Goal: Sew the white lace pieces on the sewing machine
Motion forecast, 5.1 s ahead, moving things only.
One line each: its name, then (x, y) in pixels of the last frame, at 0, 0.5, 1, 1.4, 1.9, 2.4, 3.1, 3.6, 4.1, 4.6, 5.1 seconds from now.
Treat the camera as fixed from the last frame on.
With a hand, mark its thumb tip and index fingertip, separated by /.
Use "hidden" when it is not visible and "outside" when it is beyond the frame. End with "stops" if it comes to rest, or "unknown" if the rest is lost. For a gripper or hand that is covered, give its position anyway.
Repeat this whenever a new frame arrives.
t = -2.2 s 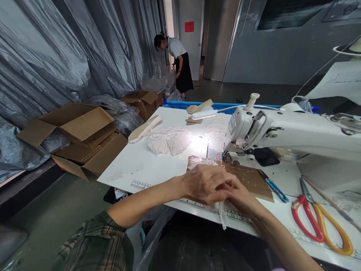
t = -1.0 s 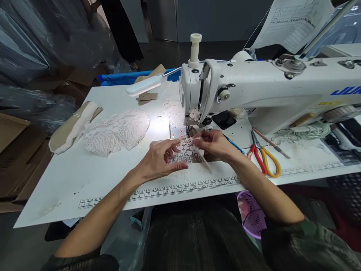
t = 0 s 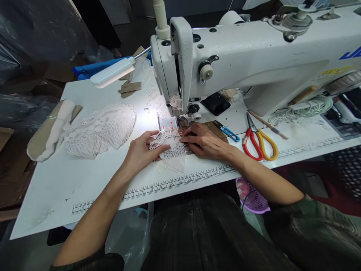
white lace piece: (171, 148) (170, 148) (170, 148) (177, 155) (176, 152) (175, 149) (175, 147) (175, 145) (175, 142) (175, 138) (168, 131)
left hand: (171, 145)/(161, 134) (170, 147)/(162, 134) (164, 144)/(159, 134) (178, 146)/(177, 141) (178, 141)/(178, 133) (175, 141)/(178, 131) (176, 139)/(179, 128) (176, 139)/(178, 129) (177, 143)/(178, 137) (177, 136)/(179, 128) (164, 116)/(165, 115)
right hand: (189, 145)/(179, 144) (191, 150)/(180, 150) (190, 150)/(180, 150) (190, 150)/(179, 150) (188, 146)/(179, 142) (188, 144)/(179, 141) (188, 141)/(179, 138) (187, 142)/(178, 138) (187, 142)/(178, 136) (187, 138)/(178, 132) (191, 139)/(181, 131)

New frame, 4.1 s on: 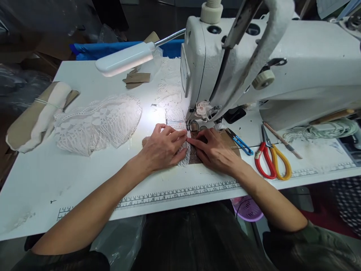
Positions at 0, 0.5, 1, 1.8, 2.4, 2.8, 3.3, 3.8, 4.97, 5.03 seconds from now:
white lace piece: (183, 148) (185, 143) (179, 135) (183, 134) (185, 133) (183, 131) (182, 130) (178, 125) (176, 119) (176, 119)
left hand: (187, 149)/(188, 142) (187, 141)/(189, 132) (175, 117)/(175, 115) (185, 149)/(185, 149) (187, 149)/(188, 150) (187, 149)/(187, 152) (188, 157)/(188, 154) (187, 156)/(188, 149) (188, 149)/(190, 136) (188, 149)/(190, 134)
right hand: (197, 149)/(187, 141) (197, 144)/(188, 137) (203, 148)/(193, 137) (191, 153)/(191, 150) (198, 159)/(188, 155) (200, 144)/(189, 137) (200, 147)/(188, 144) (198, 145)/(187, 140) (197, 141)/(188, 135) (198, 141)/(188, 135)

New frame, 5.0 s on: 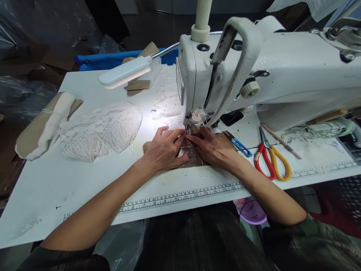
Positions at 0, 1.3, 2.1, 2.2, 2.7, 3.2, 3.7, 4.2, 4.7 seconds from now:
white lace piece: (175, 124) (176, 112) (169, 114) stops
white lace piece: hidden hidden (92, 143) (164, 151) (188, 225) (202, 184) (189, 148) (187, 156) (172, 161)
left hand: (188, 152)/(189, 138) (180, 118)/(181, 110) (131, 138)/(133, 144) (166, 164)/(164, 166) (183, 246)/(200, 230) (194, 198)/(203, 169) (160, 142)/(172, 137) (182, 160)/(179, 149) (175, 161)/(171, 144)
right hand: (197, 145)/(187, 139) (199, 148)/(198, 134) (196, 156)/(192, 145) (191, 175)/(180, 157) (215, 208)/(215, 213) (211, 178)/(201, 178) (210, 140)/(207, 144) (194, 147)/(195, 143) (193, 153)/(182, 148)

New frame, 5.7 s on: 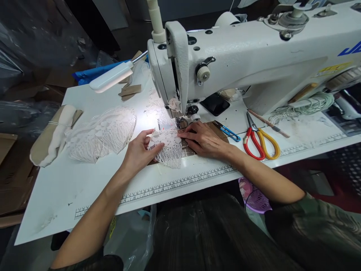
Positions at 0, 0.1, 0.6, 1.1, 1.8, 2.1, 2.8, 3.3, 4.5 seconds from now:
left hand: (166, 145)/(156, 131) (165, 144)/(156, 131) (164, 144)/(157, 132) (164, 144)/(155, 132) (159, 140)/(149, 128) (159, 143)/(149, 130) (163, 133)/(158, 137) (162, 129)/(160, 123) (178, 146)/(177, 134)
right hand: (187, 142)/(177, 138) (187, 142)/(177, 137) (186, 142)/(177, 139) (187, 151)/(177, 149) stops

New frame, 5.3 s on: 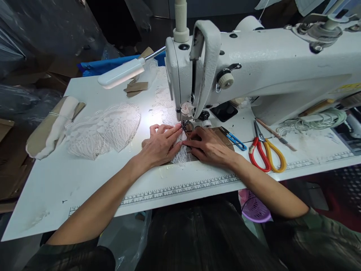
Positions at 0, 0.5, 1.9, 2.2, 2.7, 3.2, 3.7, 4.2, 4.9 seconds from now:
white lace piece: (179, 149) (178, 147) (181, 141) (177, 138) (177, 139) (177, 136) (174, 136) (175, 128) (176, 131)
left hand: (182, 144)/(184, 132) (179, 143)/(185, 133) (182, 138)/(182, 129) (175, 124)/(176, 120) (176, 133)/(177, 132) (179, 149)/(177, 148) (180, 147)/(179, 142) (181, 146)/(181, 148) (181, 149)/(182, 152)
right hand: (192, 148)/(181, 145) (192, 148)/(181, 145) (191, 142)/(183, 135) (196, 141)/(186, 134) (198, 140)/(189, 133) (198, 139)/(189, 133) (183, 148)/(183, 144) (195, 136)/(189, 137) (194, 141)/(183, 137)

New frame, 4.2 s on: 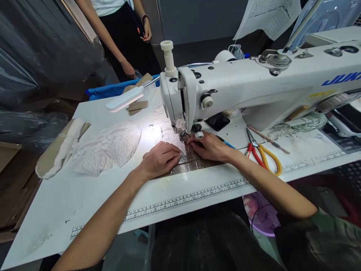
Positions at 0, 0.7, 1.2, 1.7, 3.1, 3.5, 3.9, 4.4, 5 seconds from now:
white lace piece: (174, 140) (175, 143) (173, 140) (171, 138) (168, 134) (168, 131) (165, 130) (161, 131) (161, 131)
white lace piece: hidden hidden hidden hidden hidden hidden hidden (87, 162) (100, 156)
left hand: (180, 157)/(180, 159) (180, 160)/(181, 163) (183, 166)/(181, 165) (180, 163)/(183, 156) (182, 155)/(182, 142) (181, 154)/(181, 140) (179, 154)/(178, 141) (153, 236)/(156, 214) (75, 156)/(84, 154)
right hand: (193, 146)/(187, 147) (192, 151)/(182, 148) (191, 155)/(182, 152) (190, 150)/(183, 145) (193, 134)/(193, 143) (195, 152)/(191, 144) (196, 151)/(190, 145) (198, 162)/(191, 150) (201, 171)/(195, 156)

